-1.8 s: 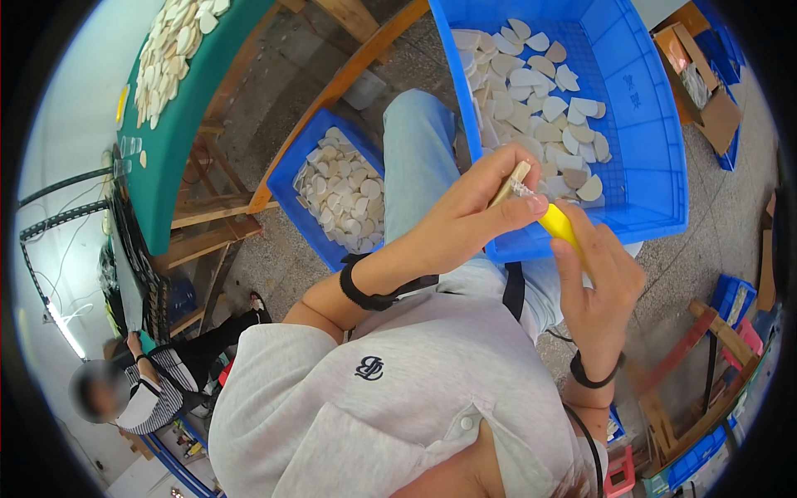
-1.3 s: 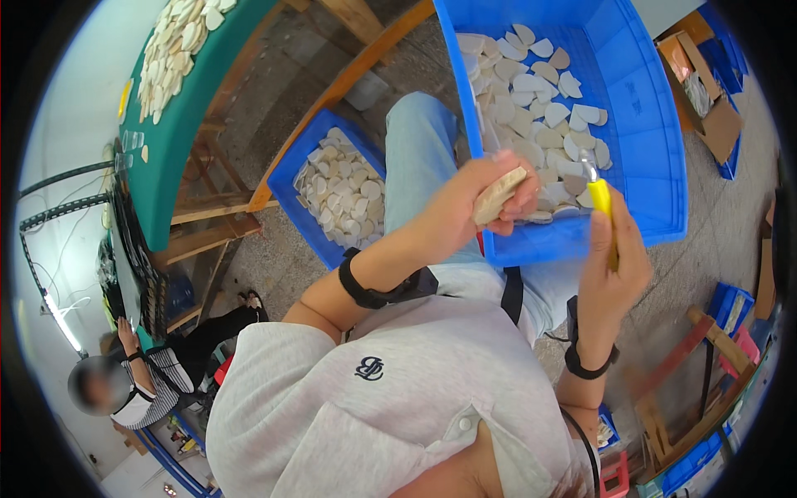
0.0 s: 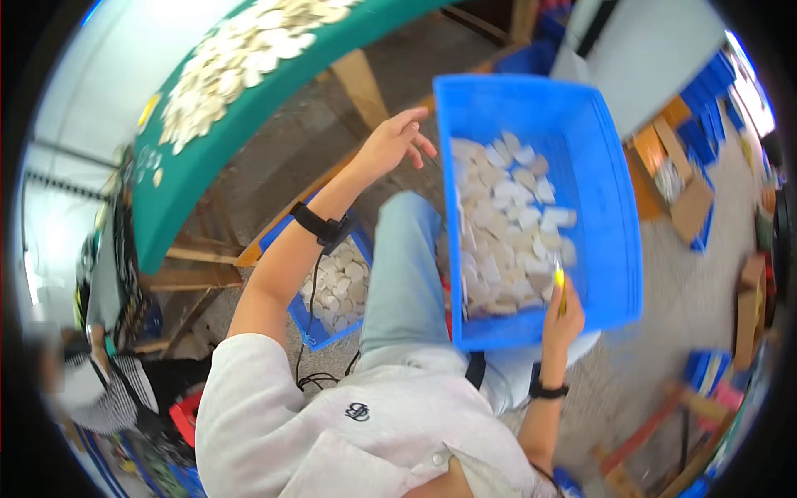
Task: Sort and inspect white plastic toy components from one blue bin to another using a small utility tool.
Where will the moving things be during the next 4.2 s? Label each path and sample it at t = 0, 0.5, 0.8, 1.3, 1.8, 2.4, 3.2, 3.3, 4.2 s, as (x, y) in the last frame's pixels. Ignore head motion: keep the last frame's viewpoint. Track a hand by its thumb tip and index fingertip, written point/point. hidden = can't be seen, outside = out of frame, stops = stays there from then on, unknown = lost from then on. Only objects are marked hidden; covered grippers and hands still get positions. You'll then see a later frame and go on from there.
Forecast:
yellow utility knife: (560, 281) (566, 277) (542, 276) (590, 291) (599, 312) (578, 318) (537, 328) (537, 328) (551, 315)
cream half-round plastic piece: hidden hidden hidden (594, 227) (554, 289) (538, 294) (512, 289) (513, 289) (499, 291)
left hand: (418, 130)/(434, 124) (544, 209)/(536, 206) (483, 225)/(483, 223) (591, 231)/(585, 216) (544, 294)/(543, 271) (535, 297)/(553, 245) (521, 312)/(533, 288) (524, 310)/(531, 288) (519, 322)/(518, 294)
right hand: (559, 288)/(565, 276) (562, 289)/(571, 281) (538, 288)/(550, 279) (579, 284)/(585, 276) (570, 300)/(569, 310) (548, 307)/(549, 324) (532, 341)/(550, 316) (530, 342)/(550, 315) (538, 330)/(562, 306)

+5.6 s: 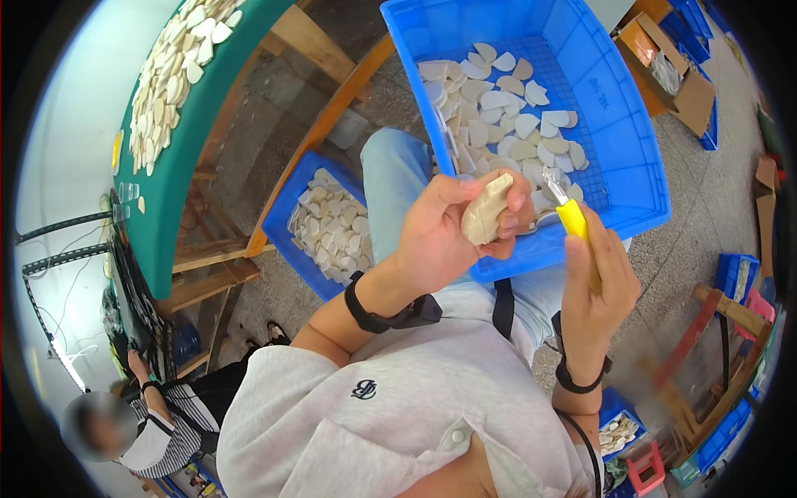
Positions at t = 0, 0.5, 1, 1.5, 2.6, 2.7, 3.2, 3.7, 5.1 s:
yellow utility knife: (573, 219) (551, 231) (542, 247) (539, 244) (535, 240) (536, 236) (579, 218) (566, 223) (568, 210)
cream half-round plastic piece: (486, 209) (487, 205) (495, 212) (486, 219) (481, 216) (481, 214) (472, 205) stops
left hand: (474, 179)/(510, 208) (488, 170)/(507, 196) (529, 221)/(514, 210) (524, 223)/(503, 215) (521, 218)/(501, 211) (521, 216)/(499, 210) (474, 170)/(481, 208) (463, 143)/(485, 203) (472, 162)/(480, 208)
right hand: (570, 236)/(584, 206) (551, 251)/(566, 214) (538, 267)/(556, 227) (536, 265)/(555, 225) (533, 261)/(551, 222) (532, 257)/(552, 219) (576, 233)/(586, 210) (566, 237)/(574, 210) (568, 224)/(578, 204)

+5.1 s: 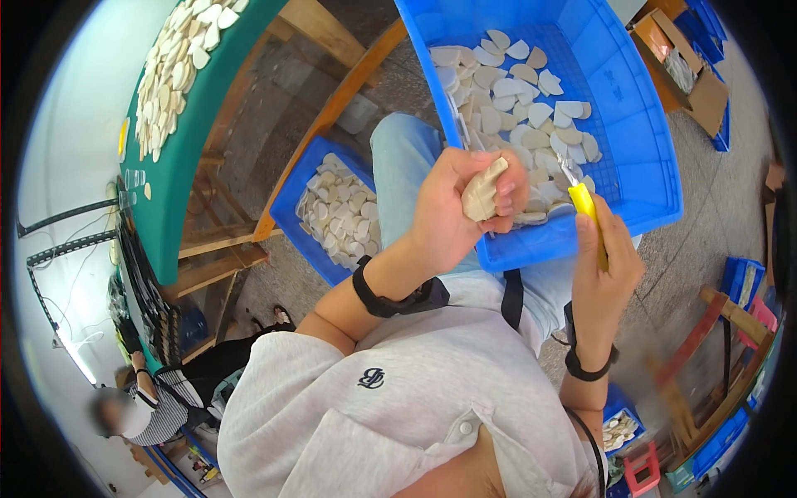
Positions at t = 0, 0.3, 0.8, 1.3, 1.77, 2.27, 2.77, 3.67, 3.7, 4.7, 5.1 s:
yellow utility knife: (583, 203) (576, 204) (563, 202) (549, 208) (561, 190) (565, 190) (569, 200) (591, 184) (591, 183) (537, 189) (543, 193)
cream half-round plastic piece: (483, 190) (477, 190) (477, 181) (496, 175) (493, 186) (481, 188) (499, 173) (493, 190) (488, 190) (423, 146) (197, 87)
left hand: (488, 148)/(494, 196) (480, 129)/(484, 189) (457, 116)/(486, 174) (531, 186)/(521, 170) (525, 180)/(514, 195) (469, 130)/(494, 184) (514, 164)/(512, 188) (503, 161)/(511, 199) (488, 148)/(507, 195) (415, 134)/(442, 109) (181, 102)/(189, 86)
right hand: (583, 217)/(594, 197) (580, 220)/(587, 198) (566, 214)/(570, 198) (547, 225)/(555, 192) (556, 210)/(569, 179) (567, 202)/(572, 188) (570, 210)/(576, 189) (585, 200)/(595, 178) (592, 198)/(601, 177) (536, 197)/(543, 186) (541, 200)/(549, 191)

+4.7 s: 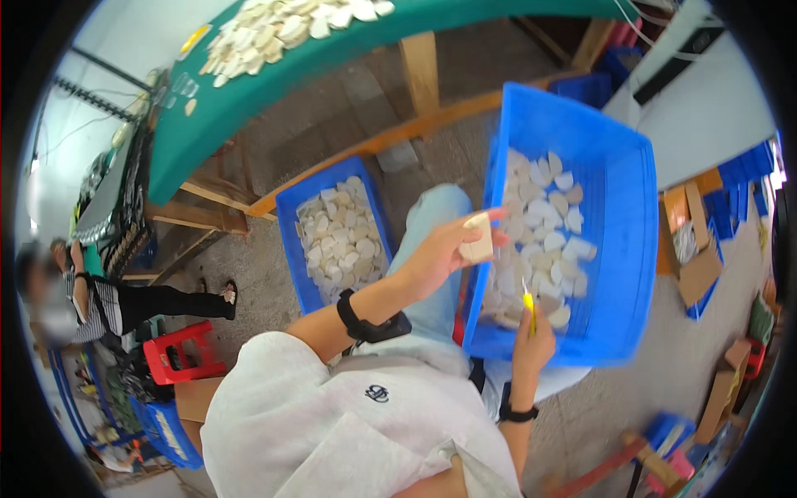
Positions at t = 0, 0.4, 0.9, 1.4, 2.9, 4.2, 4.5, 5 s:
yellow utility knife: (529, 305) (532, 310) (539, 305) (583, 319) (596, 336) (544, 346) (542, 342) (544, 336)
cream half-round plastic piece: (477, 238) (312, 53) hidden hidden hidden hidden hidden hidden
white half-round plastic piece: hidden hidden hidden hidden (578, 321) (526, 308) stops
left hand: (479, 228)/(504, 217) (290, 55)/(306, 47) (469, 168)/(479, 179) (597, 269)/(601, 267) (572, 299)/(578, 309) (541, 332)/(542, 311) (540, 327)/(532, 312) (542, 322)/(533, 303)
right hand: (527, 311)/(535, 304) (528, 315)/(537, 310) (537, 311)/(545, 305) (578, 321)/(586, 316) (581, 329)/(591, 315) (533, 356)/(557, 333) (531, 353)/(556, 330) (534, 348)/(557, 327)

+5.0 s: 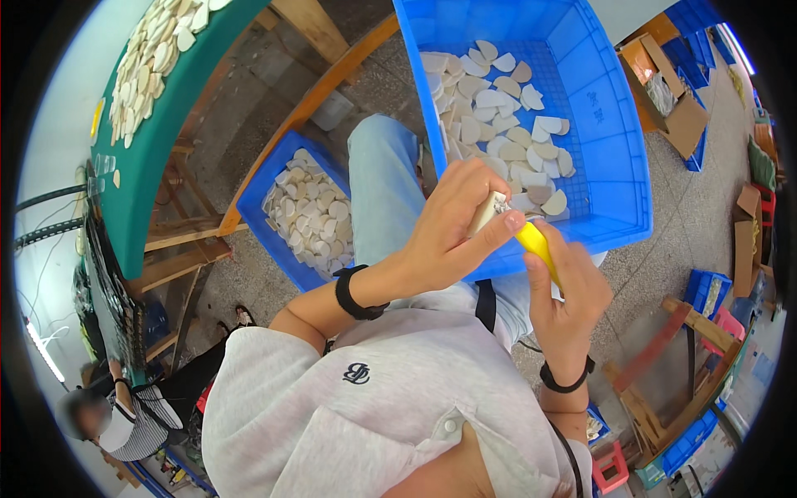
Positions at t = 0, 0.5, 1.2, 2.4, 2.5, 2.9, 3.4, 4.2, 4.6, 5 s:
yellow utility knife: (532, 238) (527, 231) (537, 230) (527, 235) (526, 229) (570, 218) (561, 223) (557, 204) (544, 188) (562, 196)
white half-round plastic piece: (487, 213) (479, 211) (473, 204) (480, 210) (477, 206) (464, 206) (459, 211) (409, 179) (257, 133) hidden
left hand: (521, 223)/(502, 203) (516, 218)/(496, 205) (455, 139)/(486, 200) (515, 210)/(493, 215) (514, 209)/(490, 209) (472, 157)/(472, 206) (457, 142)/(465, 208) (401, 141)/(433, 157) (230, 123)/(242, 118) (234, 25)/(253, 20)
right hand: (526, 256)/(543, 222) (520, 248)/(537, 218) (539, 245)/(549, 218) (521, 255)/(538, 220) (522, 251)/(537, 219) (567, 231)/(578, 208) (560, 238)/(569, 216) (554, 212)/(560, 198) (546, 194)/(551, 187) (561, 200)/(566, 192)

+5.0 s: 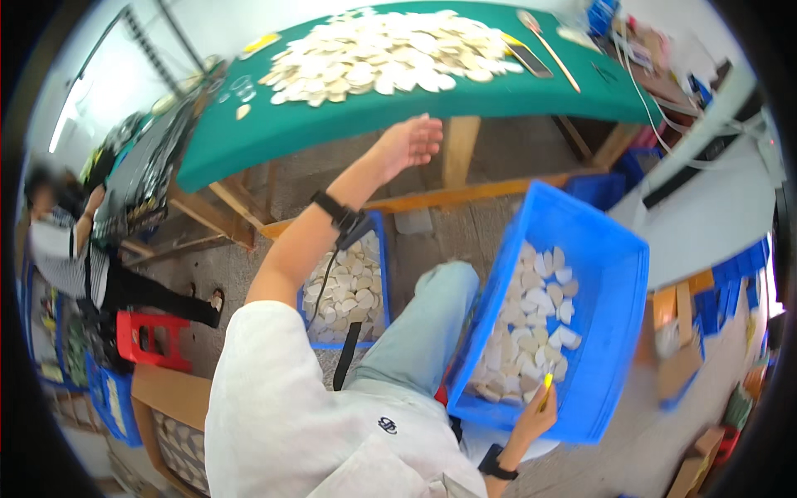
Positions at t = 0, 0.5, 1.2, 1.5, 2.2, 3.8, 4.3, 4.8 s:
yellow utility knife: (547, 385) (557, 388) (552, 386) (547, 388) (567, 419) (527, 404) (521, 399) (541, 404)
white half-round plastic piece: hidden hidden hidden hidden (546, 380) (516, 371) (506, 368) (502, 364)
left hand: (425, 121)/(435, 125) (558, 317)/(575, 312) (517, 334)/(516, 318) (538, 343)/(541, 332) (553, 395)/(560, 374) (527, 385)/(525, 373) (523, 380)/(515, 367) (522, 338)/(510, 369)
right hand: (544, 388)/(551, 384) (555, 394)/(564, 388) (546, 389)/(560, 389) (542, 388)/(556, 388) (548, 402)/(545, 401) (516, 415)/(543, 397) (509, 408)/(535, 393) (532, 411)/(550, 397)

